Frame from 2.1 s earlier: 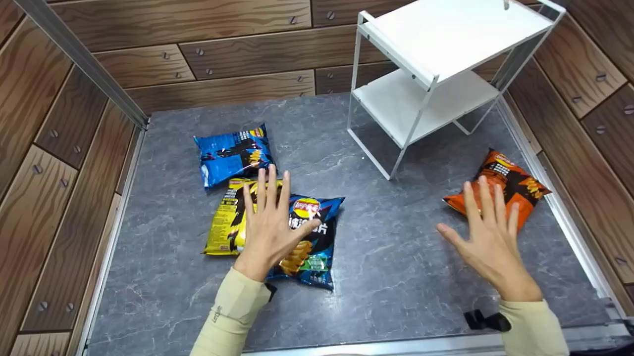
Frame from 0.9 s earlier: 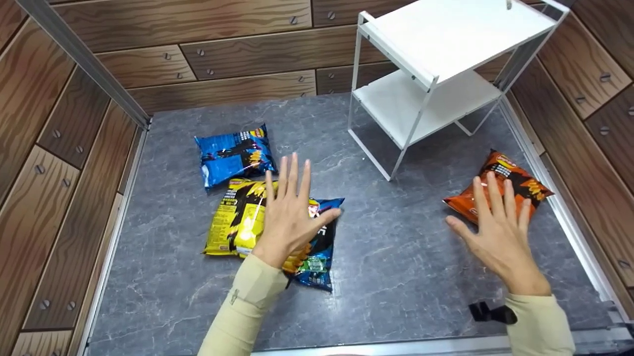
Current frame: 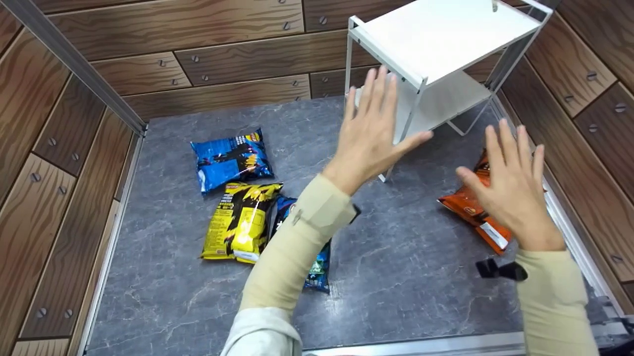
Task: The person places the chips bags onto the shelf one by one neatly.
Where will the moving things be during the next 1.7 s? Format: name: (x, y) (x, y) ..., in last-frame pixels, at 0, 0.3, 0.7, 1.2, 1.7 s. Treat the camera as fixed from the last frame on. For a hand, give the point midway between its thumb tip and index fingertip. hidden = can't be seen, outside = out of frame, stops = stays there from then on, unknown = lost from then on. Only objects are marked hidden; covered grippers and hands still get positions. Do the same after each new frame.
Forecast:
left hand: (418, 110) (434, 86) (421, 76) stops
right hand: (479, 154) (487, 123) (496, 83) (507, 52) (502, 53)

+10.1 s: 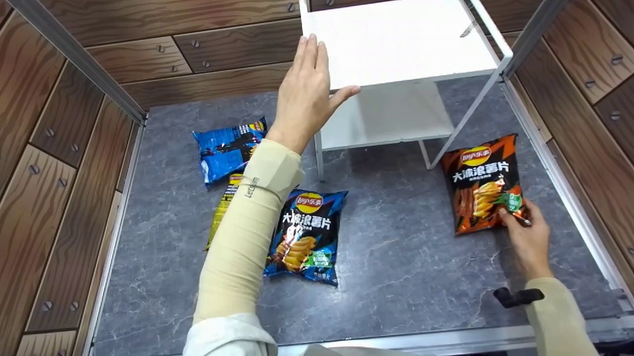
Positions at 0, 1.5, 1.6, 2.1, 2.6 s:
right hand: (514, 207) (478, 219) (477, 220) (488, 215) (496, 209)

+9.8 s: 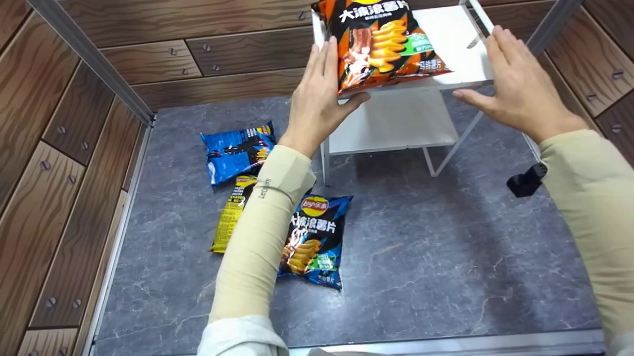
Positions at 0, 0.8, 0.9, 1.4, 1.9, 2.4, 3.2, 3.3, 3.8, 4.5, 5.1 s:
blue and black chips bag: (310, 238) (310, 238) (310, 238) (310, 238) (310, 238) (311, 239) (310, 236) (310, 235) (313, 224) (313, 209) (305, 187)
left hand: (359, 76) (354, 80) (351, 85) (338, 129) (338, 209) (342, 263) (330, 253) (327, 249) (316, 238) (306, 226) (291, 206)

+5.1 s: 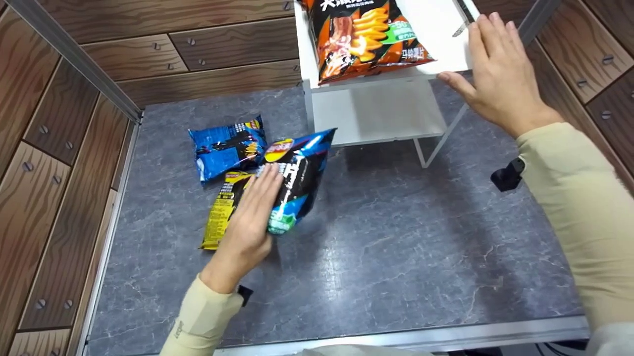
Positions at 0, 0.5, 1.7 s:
blue and black chips bag: (289, 181) (268, 156) hidden
left hand: (276, 201) (247, 182) unknown

